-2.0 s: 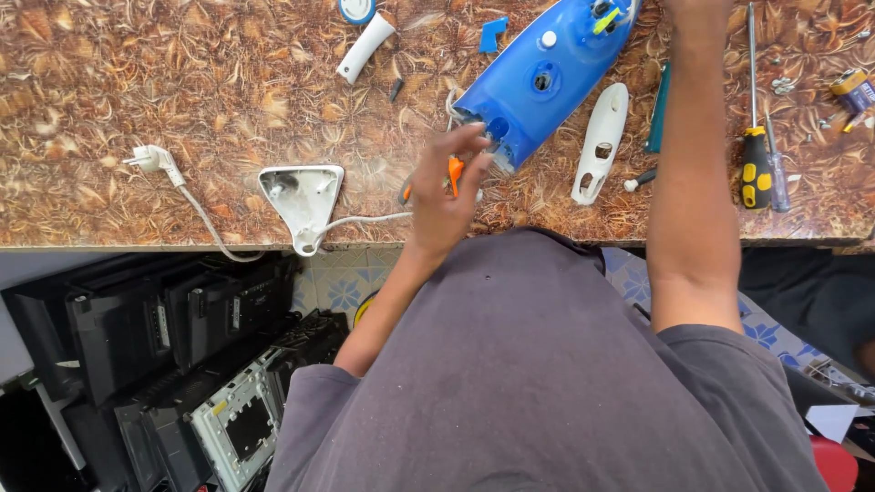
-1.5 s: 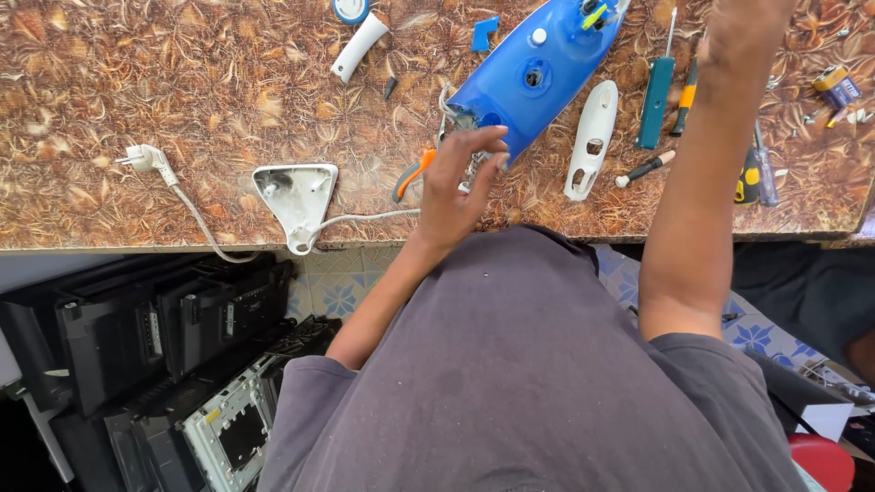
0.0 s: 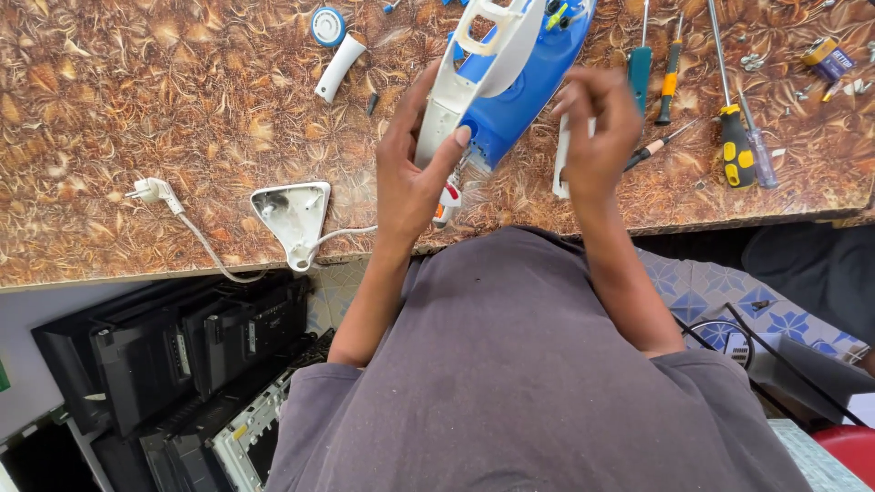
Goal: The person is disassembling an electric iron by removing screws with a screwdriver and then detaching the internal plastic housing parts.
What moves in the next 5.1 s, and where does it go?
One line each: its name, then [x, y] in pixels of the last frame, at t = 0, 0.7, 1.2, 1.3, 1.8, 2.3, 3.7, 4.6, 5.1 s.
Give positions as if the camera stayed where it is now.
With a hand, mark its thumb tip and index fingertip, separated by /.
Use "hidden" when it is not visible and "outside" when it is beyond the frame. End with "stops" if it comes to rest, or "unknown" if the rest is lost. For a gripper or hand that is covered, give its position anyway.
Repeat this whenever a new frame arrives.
white plastic iron handle housing: [472, 71] [507, 69] [526, 63] [528, 62] [534, 55] [533, 51] [547, 36] [539, 33] [513, 57]
left hand: [466, 129]/[436, 68] [486, 125]/[467, 71] [522, 115]/[503, 48] [524, 116]/[504, 47] [527, 106]/[510, 38] [529, 98]/[507, 33] [551, 77]/[526, 11] [552, 39]/outside [434, 87]/[450, 62]
right hand: [578, 84]/[568, 78] outside outside outside outside outside outside [601, 11]/outside [634, 15]/[625, 22]

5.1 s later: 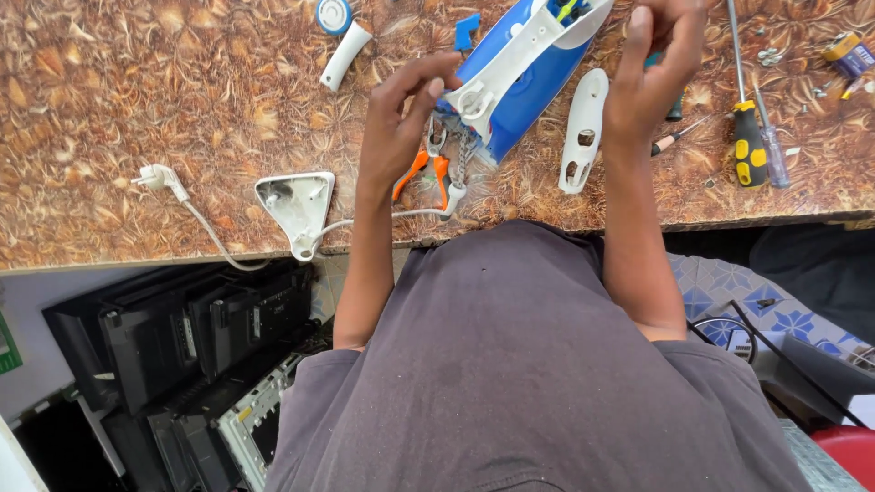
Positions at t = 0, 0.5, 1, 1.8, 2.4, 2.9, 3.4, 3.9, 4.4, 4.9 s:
white plastic iron handle housing: [522, 52] [506, 67] [501, 69] [501, 75] [504, 73] [511, 60] [512, 54] [513, 57] [501, 50] [514, 58]
left hand: [441, 82]/[457, 56] [443, 110]/[450, 93] [439, 109]/[446, 94] [434, 115]/[444, 103] [432, 117]/[442, 104] [446, 125]/[443, 93] [454, 128]/[455, 104] [450, 129]/[455, 107] [454, 127]/[453, 109] [457, 128]/[449, 96]
right hand: [649, 10]/[640, 17] [483, 125]/[484, 117] [478, 121]/[478, 115] [479, 130]/[480, 124] [481, 132]/[481, 123] [481, 129]/[477, 137] [479, 126]/[482, 149] [481, 127]/[488, 154] [513, 75]/[483, 65] [502, 83]/[499, 72]

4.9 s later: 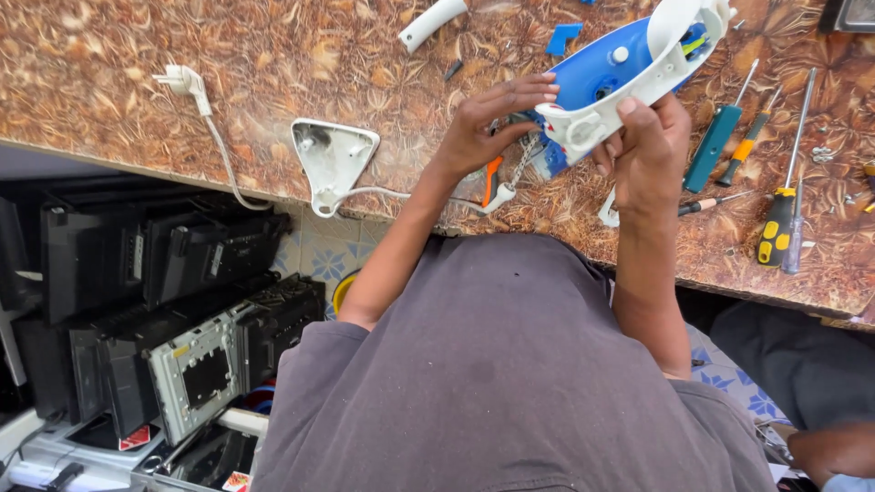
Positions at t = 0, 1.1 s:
white plastic iron handle housing: [640, 85] [618, 87]
left hand: [544, 132]/[553, 99] [533, 118]/[551, 106]
right hand: [621, 105]/[616, 92] [588, 107]/[581, 109]

